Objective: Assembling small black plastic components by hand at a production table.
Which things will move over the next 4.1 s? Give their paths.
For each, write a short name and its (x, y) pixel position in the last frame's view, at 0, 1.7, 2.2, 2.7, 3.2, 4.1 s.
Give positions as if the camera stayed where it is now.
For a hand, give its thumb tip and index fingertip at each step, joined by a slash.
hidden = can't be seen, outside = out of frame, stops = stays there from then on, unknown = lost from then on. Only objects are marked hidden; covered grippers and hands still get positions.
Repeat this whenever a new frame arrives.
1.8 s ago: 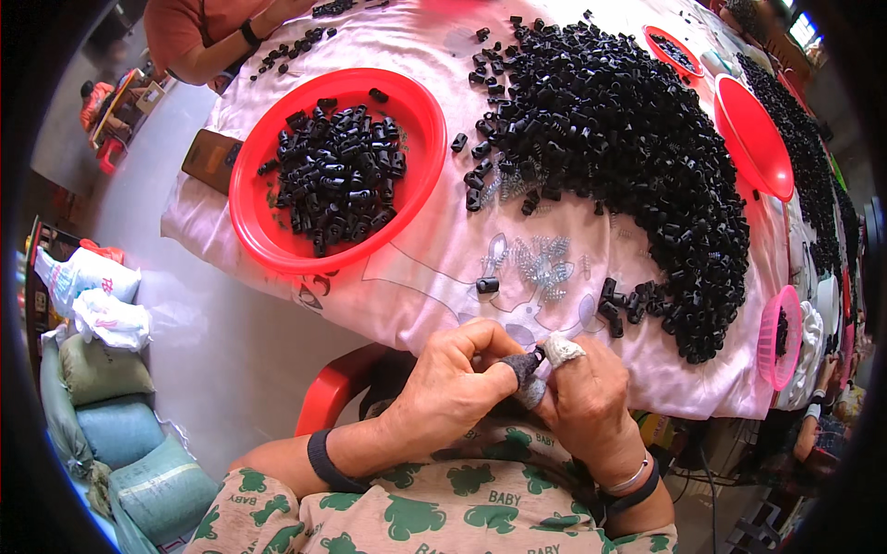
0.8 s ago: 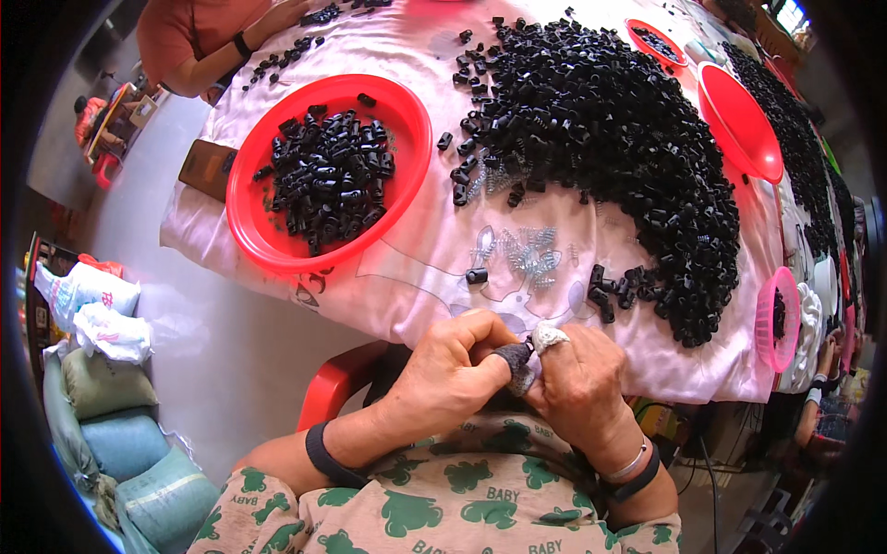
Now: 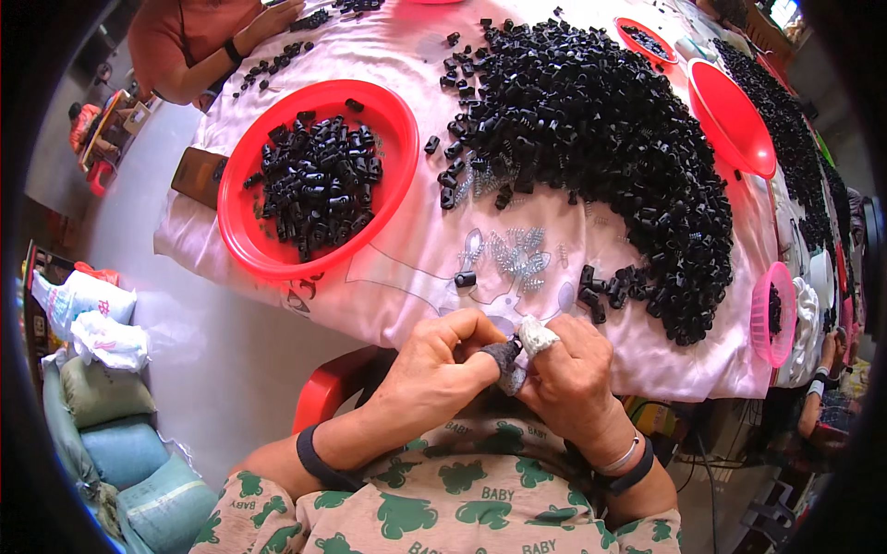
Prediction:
left hand: (501, 353)/(509, 349) (487, 368)/(499, 359) (498, 338)/(515, 341) (501, 368)/(513, 358) (345, 223)/(379, 233) (453, 301)/(454, 278)
right hand: (517, 363)/(530, 347) (513, 379)/(518, 359) (517, 367)/(537, 349) (512, 372)/(532, 358) (533, 346)/(534, 318) (537, 352)/(523, 319)

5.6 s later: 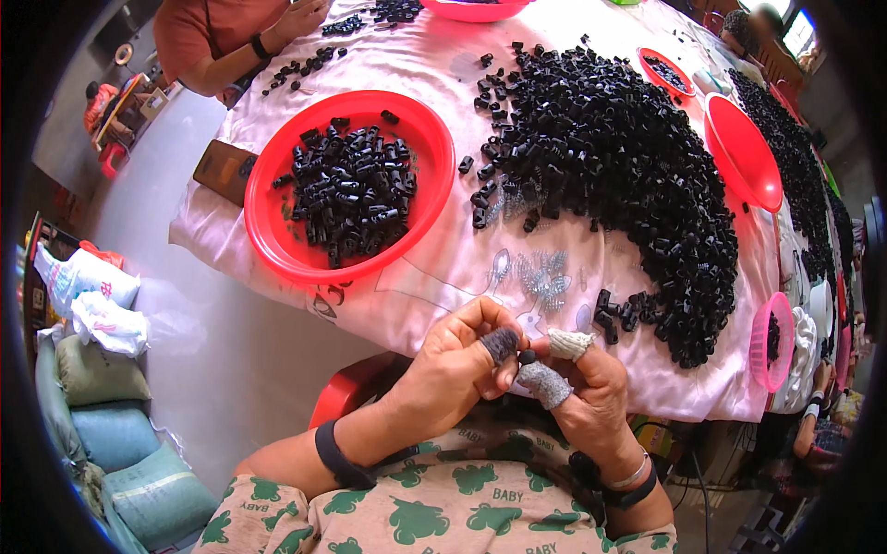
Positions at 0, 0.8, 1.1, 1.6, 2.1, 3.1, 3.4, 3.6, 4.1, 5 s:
small black plastic piece: (525, 357) hidden hidden hidden hidden (547, 361) (550, 362) (549, 363) (557, 376) (551, 374)
left hand: (511, 328)/(516, 328) (519, 336)/(514, 338) (507, 322)/(504, 321) (521, 342)/(501, 298) (517, 353)/(526, 335) (546, 363)/(546, 345) (550, 369)/(550, 349) (548, 370)/(550, 355) (553, 387)/(561, 361) (547, 381)/(555, 364)
right hand: (525, 377)/(532, 347) (548, 374)/(542, 344) (613, 286)/(613, 264) (587, 275)/(593, 263) (572, 319)/(569, 311) (569, 354)/(558, 344) (569, 359)/(561, 347) (592, 354)/(581, 340) (577, 364)/(573, 341) (565, 385)/(558, 364)

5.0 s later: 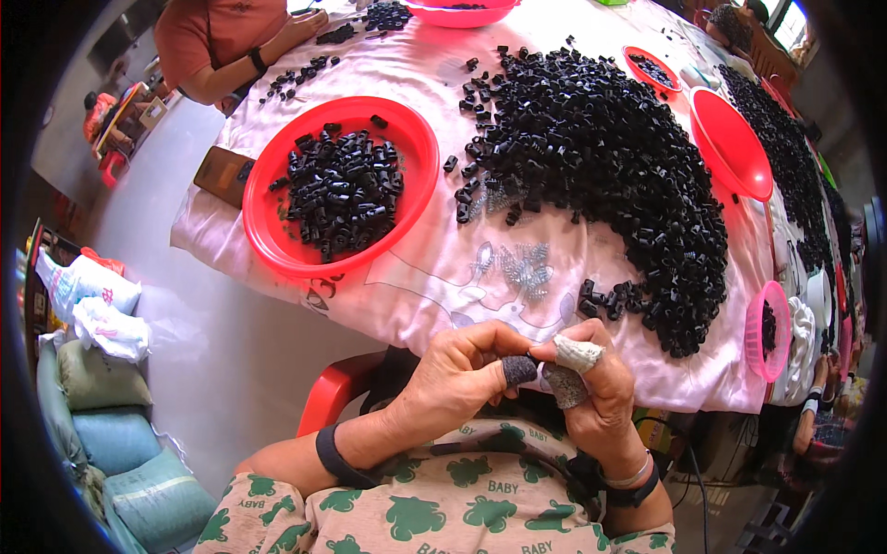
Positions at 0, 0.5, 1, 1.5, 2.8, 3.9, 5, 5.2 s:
small black plastic piece: (534, 360) (498, 318) (493, 313) (488, 308) (491, 312) (496, 324) stops
left hand: (530, 367)/(539, 351) (496, 325)/(500, 314) unknown
right hand: (550, 373)/(540, 349) (580, 345)/(578, 323) (623, 338)/(607, 305) (596, 343)/(581, 315) (648, 309)/(642, 284) (609, 239)/(584, 217) (592, 262)/(571, 233) (590, 263)/(579, 234)

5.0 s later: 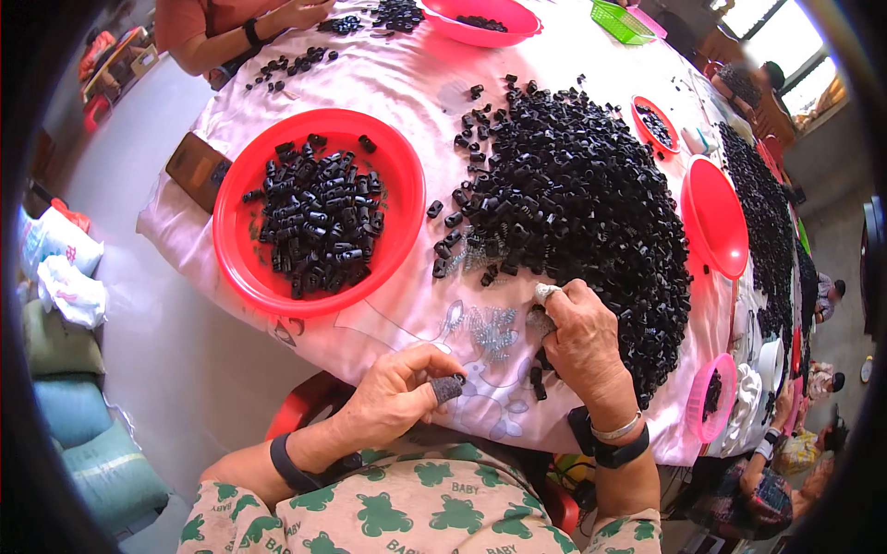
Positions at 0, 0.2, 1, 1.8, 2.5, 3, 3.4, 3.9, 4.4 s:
small black plastic piece: (459, 379) (461, 381) (466, 384) (471, 399) (482, 420) (483, 418) (485, 428) (487, 423) (488, 419)
small black plastic piece: hidden hidden (507, 384) (509, 397) (495, 413) (487, 415) (488, 426) (492, 421) (495, 417)
left hand: (455, 383)/(461, 375) (459, 386)/(464, 377) (463, 391)/(472, 377) (466, 405)/(479, 396) (472, 423)/(484, 409) (472, 419)/(481, 413) (476, 427)/(487, 420) (479, 438)/(491, 430) (465, 430)/(480, 421)
right hand: (556, 325)/(542, 296) (554, 327)/(549, 299) (520, 387)/(510, 368) (514, 409)/(518, 383) (495, 429)/(503, 405) (484, 434)/(493, 410) (475, 434)/(492, 416) (476, 438)/(494, 422) (477, 428)/(502, 410)

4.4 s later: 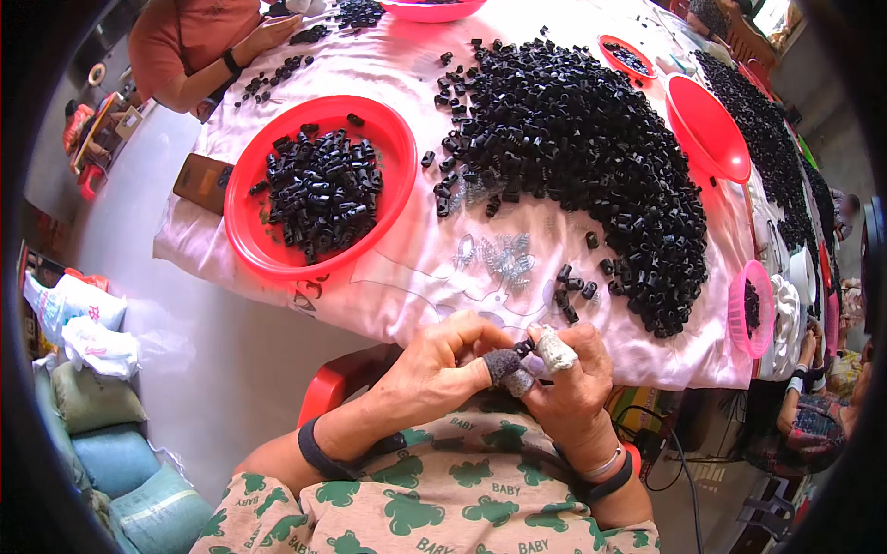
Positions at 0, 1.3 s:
small black plastic piece: (528, 345) (519, 360)
left hand: (499, 365)/(513, 354) (496, 347)/(509, 360)
right hand: (512, 364)/(532, 332) (506, 374)/(527, 357)

